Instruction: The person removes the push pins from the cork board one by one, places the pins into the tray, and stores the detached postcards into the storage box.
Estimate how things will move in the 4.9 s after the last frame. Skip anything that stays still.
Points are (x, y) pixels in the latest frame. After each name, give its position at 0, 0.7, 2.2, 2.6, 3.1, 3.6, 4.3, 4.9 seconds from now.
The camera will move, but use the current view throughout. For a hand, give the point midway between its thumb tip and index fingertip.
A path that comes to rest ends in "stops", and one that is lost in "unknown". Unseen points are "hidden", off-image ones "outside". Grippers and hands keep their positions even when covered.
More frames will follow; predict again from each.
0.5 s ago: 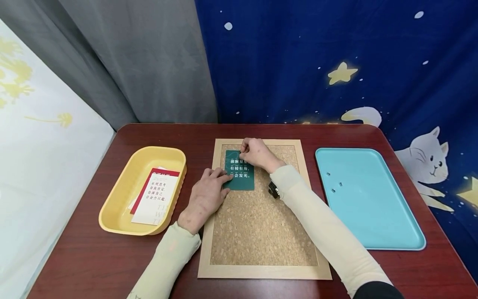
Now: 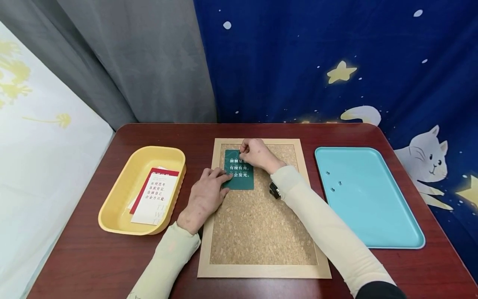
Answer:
small metal push pin: (240, 153) (244, 156) (256, 153) (260, 152) (266, 151) (271, 150) (283, 151) (301, 153)
right hand: (236, 154) (241, 156) (253, 153) (257, 154) (263, 152) (268, 150) (280, 151) (298, 153)

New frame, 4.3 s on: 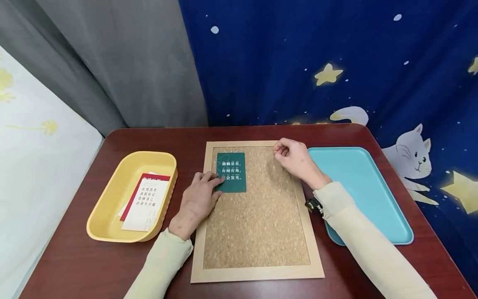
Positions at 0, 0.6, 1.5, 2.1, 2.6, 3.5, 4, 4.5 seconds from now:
small metal push pin: (274, 152) (291, 154) (307, 161) (315, 165) (320, 170) (321, 174) hidden hidden
right hand: (271, 153) (288, 154) (305, 161) (313, 164) (318, 168) (317, 173) (306, 168) (280, 167)

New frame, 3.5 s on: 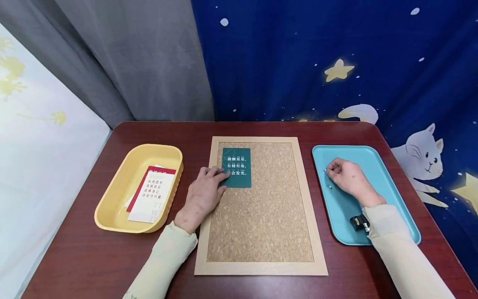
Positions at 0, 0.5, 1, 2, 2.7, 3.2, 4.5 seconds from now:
right hand: (324, 172) (313, 166) (286, 165) (264, 162) (254, 157) (252, 154) (247, 150)

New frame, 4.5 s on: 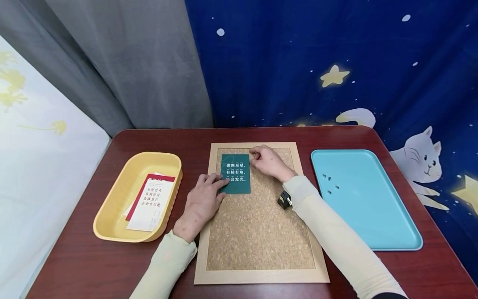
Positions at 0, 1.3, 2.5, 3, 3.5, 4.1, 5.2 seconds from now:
green postcard with white text: (235, 174) (235, 174) (235, 173) (236, 173) (233, 169) (228, 167) (220, 165)
left hand: (223, 187) (223, 187) (223, 187) (220, 183) (213, 177) (207, 174) (197, 172)
right hand: (245, 155) (242, 156) (239, 154) (241, 153) (241, 151) (237, 150) (233, 148)

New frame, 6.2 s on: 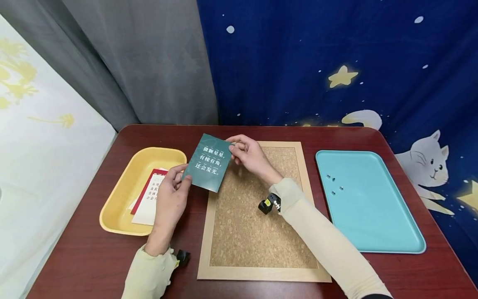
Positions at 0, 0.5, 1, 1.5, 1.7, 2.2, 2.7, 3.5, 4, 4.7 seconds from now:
green postcard with white text: (208, 163) (199, 163) (195, 165) (191, 166) (188, 166) (183, 167) (179, 168) (172, 169) (167, 172) (159, 174)
left hand: (185, 171) (175, 172) (170, 173) (166, 174) (163, 173) (156, 175) (151, 176) (144, 179) (139, 184) (133, 187)
right hand: (222, 144) (215, 146) (211, 148) (209, 149) (206, 150) (201, 150) (199, 150) (190, 152) (186, 153) (179, 157)

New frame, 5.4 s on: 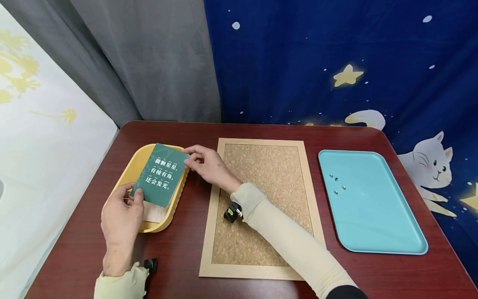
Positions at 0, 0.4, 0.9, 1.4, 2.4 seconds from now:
green postcard with white text: (160, 174) (158, 176) (156, 178) (157, 181) (158, 184)
left hand: (132, 188) (130, 190) (128, 192) (131, 196) (135, 203)
right hand: (178, 157) (175, 158) (170, 158) (169, 163) (172, 168)

